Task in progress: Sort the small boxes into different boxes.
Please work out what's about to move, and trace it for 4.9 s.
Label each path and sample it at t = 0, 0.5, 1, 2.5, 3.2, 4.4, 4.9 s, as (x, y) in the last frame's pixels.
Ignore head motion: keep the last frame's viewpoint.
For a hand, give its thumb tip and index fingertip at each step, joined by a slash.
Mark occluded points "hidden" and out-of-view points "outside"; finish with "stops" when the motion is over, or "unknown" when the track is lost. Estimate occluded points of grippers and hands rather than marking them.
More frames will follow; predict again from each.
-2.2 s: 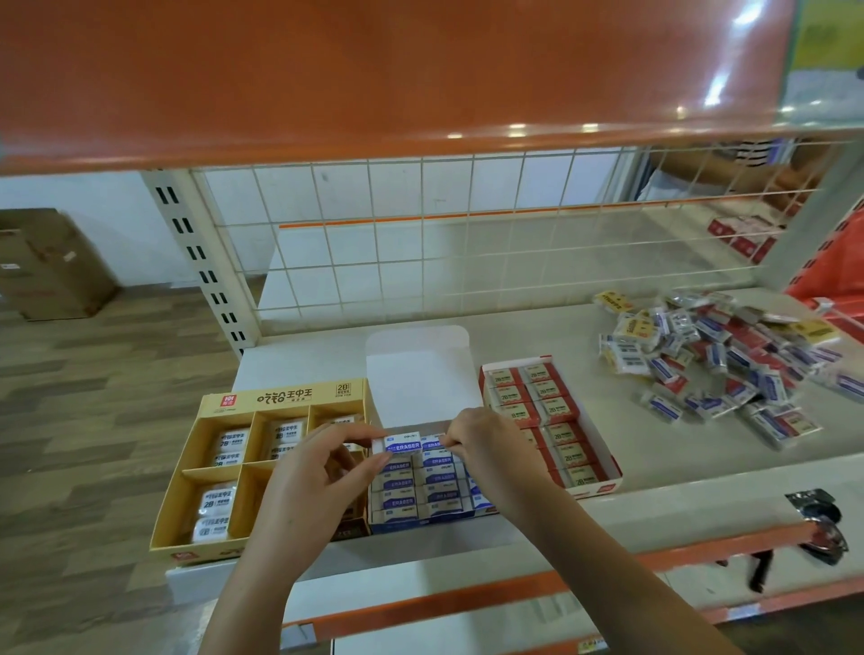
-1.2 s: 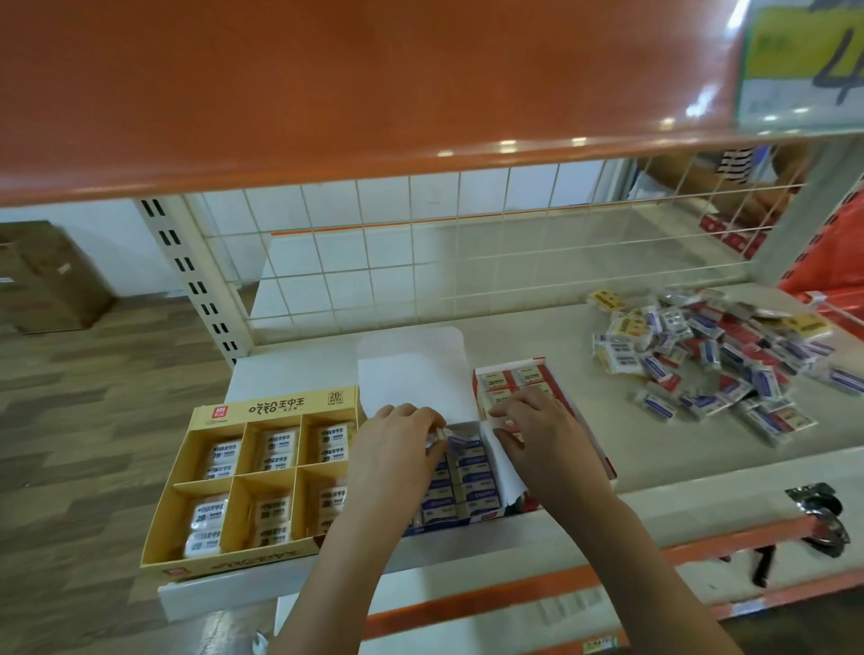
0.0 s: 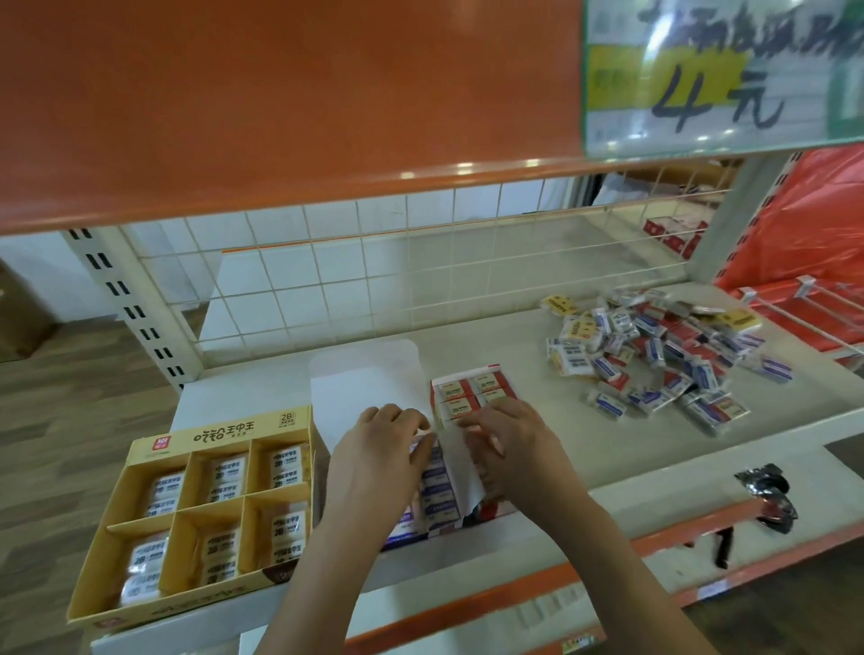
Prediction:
red-sleeved 2B eraser: hidden hidden hidden (682, 335) (724, 335) (797, 420) (801, 434)
red-sleeved 2B eraser: hidden hidden hidden (707, 360) (761, 350) (809, 418) (825, 430)
left hand: (435, 417)/(431, 405) (577, 356)/(565, 341) (688, 341)/(673, 338) (688, 336)/(658, 317) (733, 344)/(708, 325) (806, 442)/(781, 409) (810, 454)/(780, 424)
right hand: (467, 425)/(460, 411) (620, 389)/(616, 371) (741, 378)/(731, 364) (707, 358)/(695, 339) (764, 366)/(759, 343) (825, 427)/(791, 397) (835, 440)/(809, 410)

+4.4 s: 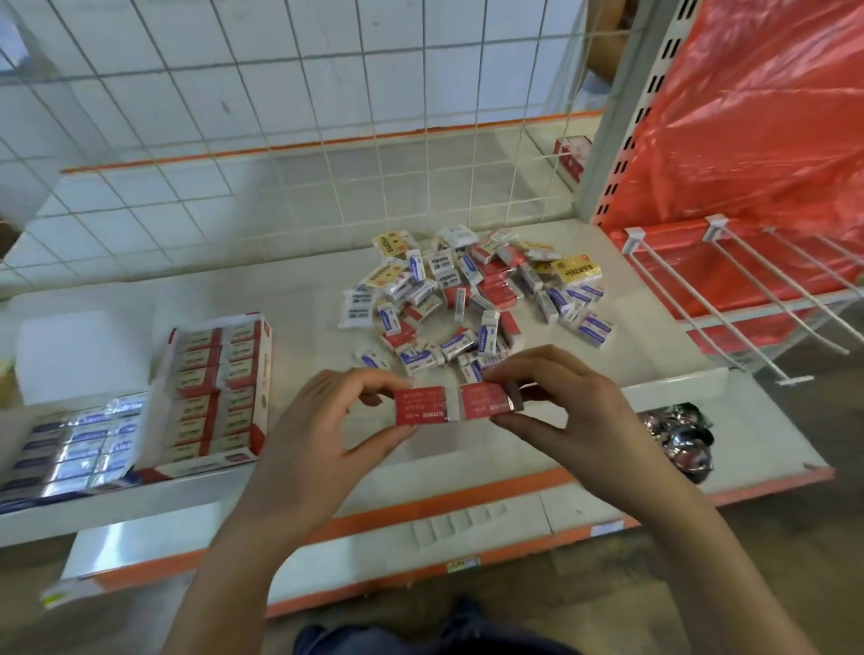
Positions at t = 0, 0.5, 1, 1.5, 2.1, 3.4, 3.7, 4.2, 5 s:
red-sleeved 2B eraser: (425, 405) (410, 424) (418, 416) (421, 413) (409, 391) (424, 407) (420, 410) (421, 425) (344, 442)
red-sleeved 2B eraser: (486, 400) (477, 417) (479, 406) (474, 408) (473, 383) (473, 391) (473, 397) (478, 418) (409, 444)
left hand: (420, 433)/(415, 391) (398, 450)/(398, 410) (404, 422)/(407, 412) (399, 403)/(409, 408) (402, 404)/(405, 398) (420, 412)/(432, 395) (419, 415)/(426, 397) (417, 425)/(424, 424) (332, 441)/(338, 423)
right hand: (494, 412)/(480, 373) (484, 430)/(469, 392) (496, 396)/(477, 391) (485, 390)/(468, 400) (474, 395)/(457, 386) (476, 395)/(457, 398) (480, 398)/(458, 399) (476, 410)/(462, 419) (411, 456)/(403, 425)

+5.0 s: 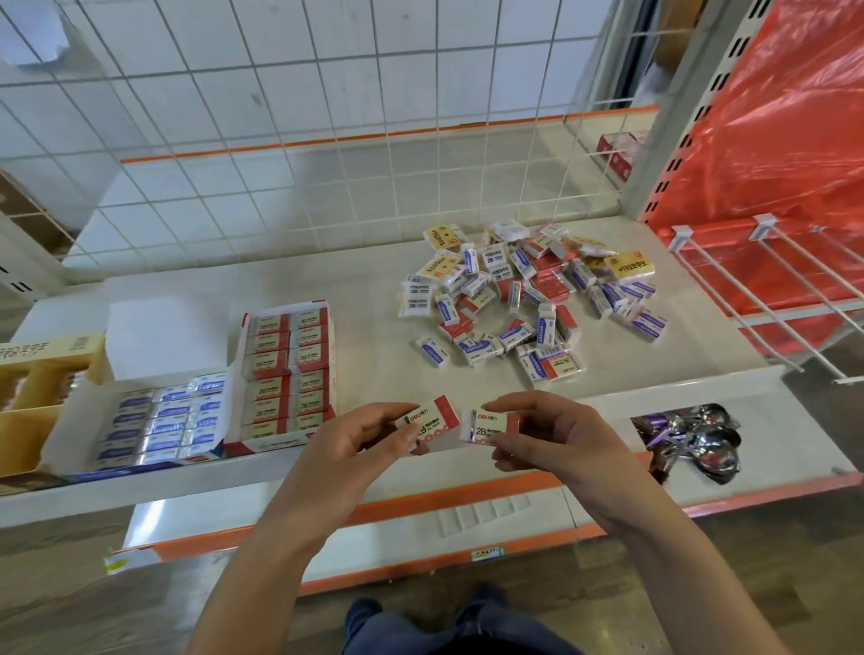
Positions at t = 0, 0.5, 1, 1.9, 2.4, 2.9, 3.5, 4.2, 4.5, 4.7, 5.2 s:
red-sleeved 2B eraser: (428, 423) (369, 438) (321, 445) (176, 428) (163, 422) (180, 449) (285, 384) (302, 376) (308, 377) (309, 358) (309, 358)
red-sleeved 2B eraser: (490, 427) (440, 433) (391, 431) (263, 380) (263, 381) (260, 384) hidden hidden hidden hidden hidden
left hand: (417, 421)/(421, 404) (367, 454)/(368, 415) (327, 453)/(318, 419) (188, 444)/(180, 410) (177, 437)/(160, 402) (197, 437)/(192, 417) (286, 366)/(282, 350) (304, 398)/(296, 368) (310, 390)/(303, 361) (311, 398)/(305, 369) (320, 381)/(310, 357)
right hand: (493, 437)/(483, 408) (439, 462)/(430, 417) (386, 451)/(376, 416) (255, 386)/(258, 350) (261, 380)/(260, 348) (258, 383)/(260, 356) (321, 378)/(324, 357) (318, 379)/(331, 360) (318, 379)/(330, 362) (320, 381)/(331, 362) (367, 366)/(370, 348)

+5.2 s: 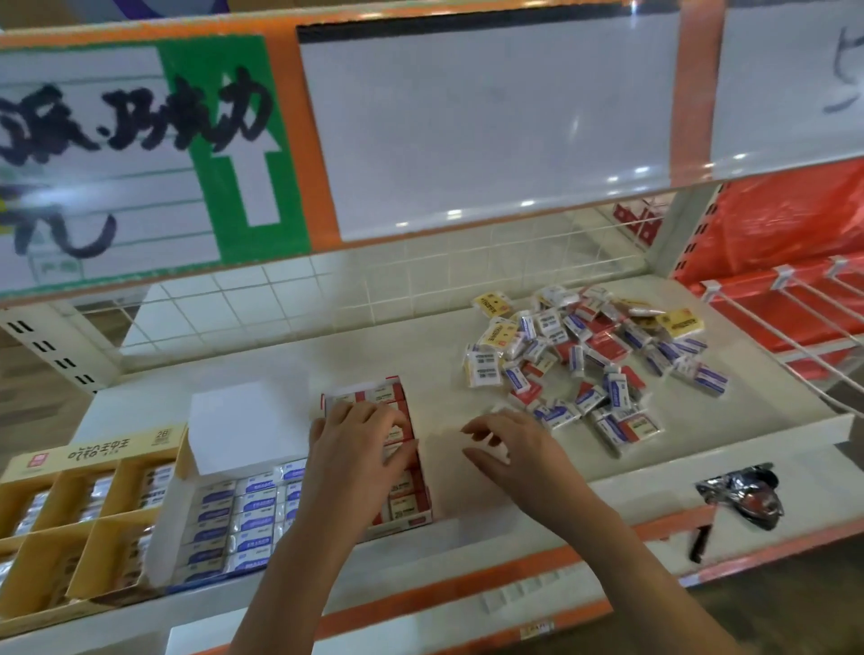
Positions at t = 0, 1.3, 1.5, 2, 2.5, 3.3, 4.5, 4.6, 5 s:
red-sleeved 2B eraser: hidden hidden (572, 355) (573, 353) (572, 352) (592, 370) (630, 427) (625, 428) (604, 429)
yellow and white wrapped eraser pack: (679, 321) (679, 321) (676, 320) (666, 319) (658, 317) (689, 350) (675, 427) stops
left hand: (410, 460)/(400, 436) (579, 354)/(564, 334) (578, 350)/(565, 332) (574, 344)/(565, 326) (576, 346)/(564, 329) (598, 383)/(583, 355) (640, 427)/(637, 434) (634, 435)/(637, 429) (615, 438)/(600, 436)
right hand: (460, 443)/(458, 423) (683, 346)/(681, 321) (678, 341)/(669, 314) (671, 330)/(663, 309) (673, 350)/(671, 328) (679, 359)/(684, 353) (676, 433)/(660, 416) stops

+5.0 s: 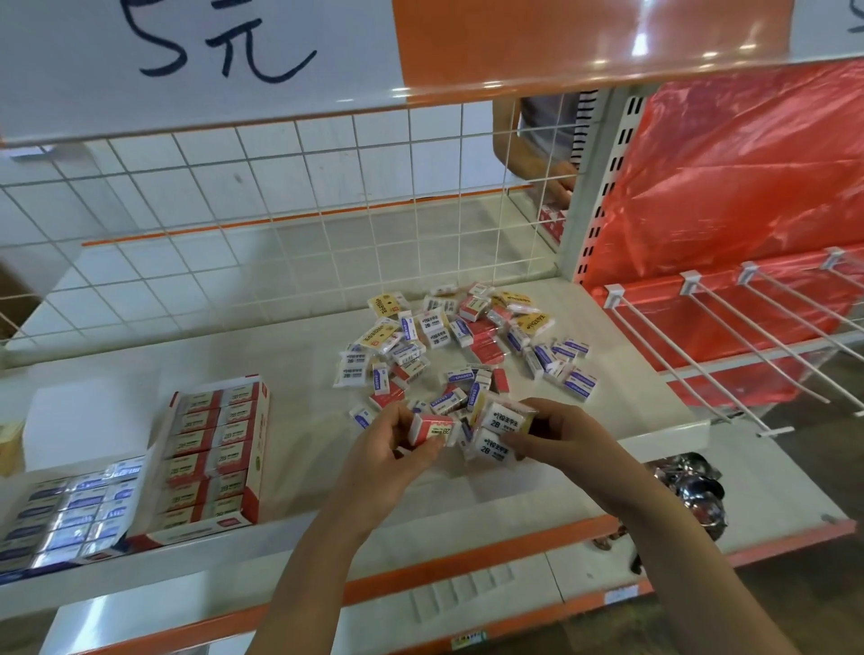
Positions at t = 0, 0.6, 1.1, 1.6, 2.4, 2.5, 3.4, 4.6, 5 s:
red-sleeved 2B eraser: (432, 431) (432, 430) (400, 442) (290, 456) (216, 483) (220, 482) (227, 476) stops
yellow and white wrapped eraser pack: (498, 431) (484, 428) (456, 435) (361, 442) (282, 457) (285, 457) (281, 459) (237, 436) (110, 458)
left hand: (442, 441)/(428, 438) (421, 440)/(429, 414) (393, 439)/(391, 437) (271, 455)/(275, 448) (203, 466)/(204, 449) (206, 463)/(208, 448) (229, 467)/(216, 436) (161, 460)/(161, 441) (26, 532)/(20, 522)
right hand: (501, 436)/(489, 418) (487, 425)/(474, 420) (457, 420)/(453, 437) (360, 426)/(361, 442) (278, 440)/(283, 451) (280, 442)/(287, 452) (276, 444)/(278, 455) (233, 419)/(237, 422) (104, 440)/(117, 438)

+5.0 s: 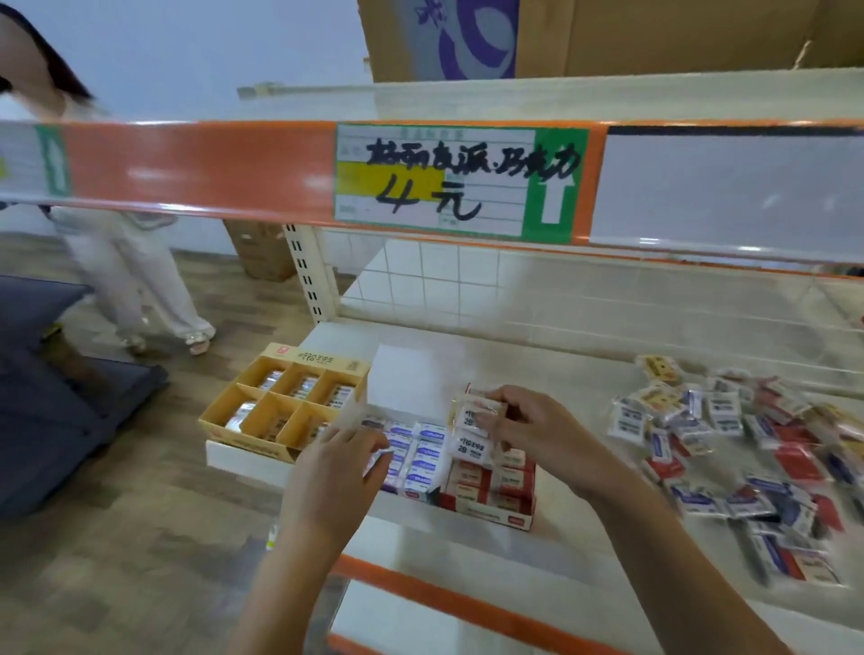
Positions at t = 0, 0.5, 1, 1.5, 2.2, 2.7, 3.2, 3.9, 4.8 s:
yellow and white wrapped eraser pack: (475, 431) (343, 407) (271, 384) (261, 397) (257, 419) (263, 429) (266, 427) (270, 426) hidden
left hand: (389, 455)/(385, 445) (282, 449)/(281, 439) (246, 480)/(248, 453) (230, 457)/(233, 440) (228, 416)/(242, 407) (229, 422)/(242, 414) (309, 376)/(312, 365) (594, 429)/(594, 398) (629, 436)/(625, 396)
right hand: (473, 414)/(471, 414) (347, 391)/(350, 391) (278, 373)/(282, 375) (264, 380)/(270, 383) (259, 401)/(267, 387) (259, 404)/(272, 407) (350, 381)/(355, 363) (635, 463)/(653, 445) (796, 521)/(827, 512)

